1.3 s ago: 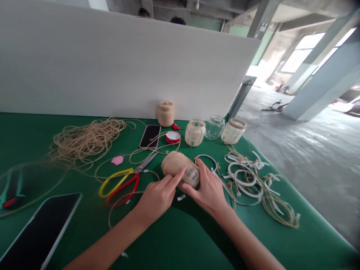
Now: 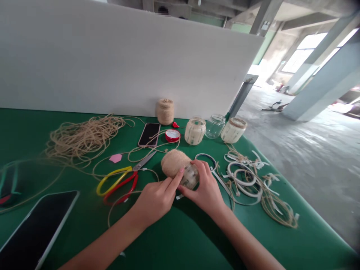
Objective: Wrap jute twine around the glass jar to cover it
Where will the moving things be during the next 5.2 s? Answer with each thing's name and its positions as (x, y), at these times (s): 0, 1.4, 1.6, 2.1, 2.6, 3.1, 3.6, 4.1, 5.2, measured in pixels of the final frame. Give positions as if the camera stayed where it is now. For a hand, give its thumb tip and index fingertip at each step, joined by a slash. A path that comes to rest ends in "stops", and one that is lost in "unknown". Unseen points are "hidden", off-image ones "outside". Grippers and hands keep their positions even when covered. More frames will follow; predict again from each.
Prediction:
long strand of jute twine: (137, 192) (157, 177) (157, 177) (158, 178) (157, 177) (157, 175) (159, 173) (159, 174) (157, 170)

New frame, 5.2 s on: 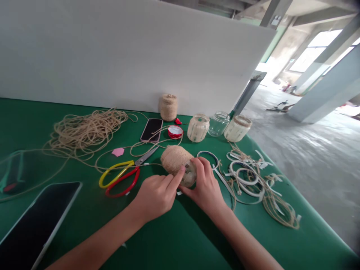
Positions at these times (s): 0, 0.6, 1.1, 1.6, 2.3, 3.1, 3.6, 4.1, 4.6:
left hand: (173, 184)/(185, 169) (171, 179)/(184, 165) (173, 181)/(185, 167) (171, 180)/(184, 166) (170, 181)/(185, 166) (170, 180)/(185, 165) (164, 179)/(184, 166) (171, 182)/(186, 168) (169, 180)/(185, 166)

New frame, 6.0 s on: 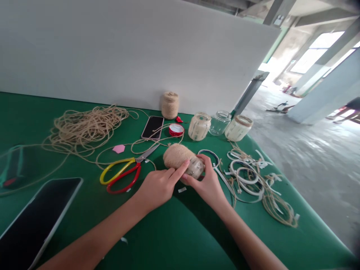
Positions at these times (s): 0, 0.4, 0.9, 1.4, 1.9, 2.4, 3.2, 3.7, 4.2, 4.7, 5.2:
long strand of jute twine: (154, 165) (154, 166) (152, 164) (149, 170) (149, 170) (146, 172) (145, 174) (144, 173) (145, 174) (144, 177) (141, 170)
left hand: (173, 178)/(187, 164) (168, 175)/(186, 162) (168, 173)/(186, 161) (171, 179)/(185, 164) (172, 180)/(187, 166) (173, 178)/(186, 164) (174, 181)/(188, 167) (170, 175)/(186, 162) (172, 178)/(187, 163) (174, 179)/(187, 163) (166, 173)/(185, 161)
right hand: (185, 175)/(196, 157) (183, 182)/(195, 157) (183, 181)/(195, 158) (183, 183)/(197, 156) (185, 182)/(194, 158) (183, 179)/(195, 159) (183, 182)/(194, 159) (184, 179)/(195, 158) (186, 182)/(194, 158) (183, 177)/(196, 157) (185, 180)/(195, 157)

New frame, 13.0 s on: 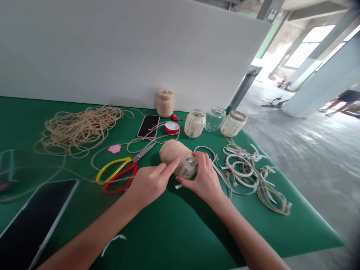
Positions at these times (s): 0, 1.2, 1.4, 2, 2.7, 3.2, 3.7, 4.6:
right hand: (180, 177)/(192, 154) (184, 175)/(193, 152) (181, 174)/(193, 152) (184, 175)/(193, 151) (182, 174)/(198, 146) (183, 172)/(194, 152) stops

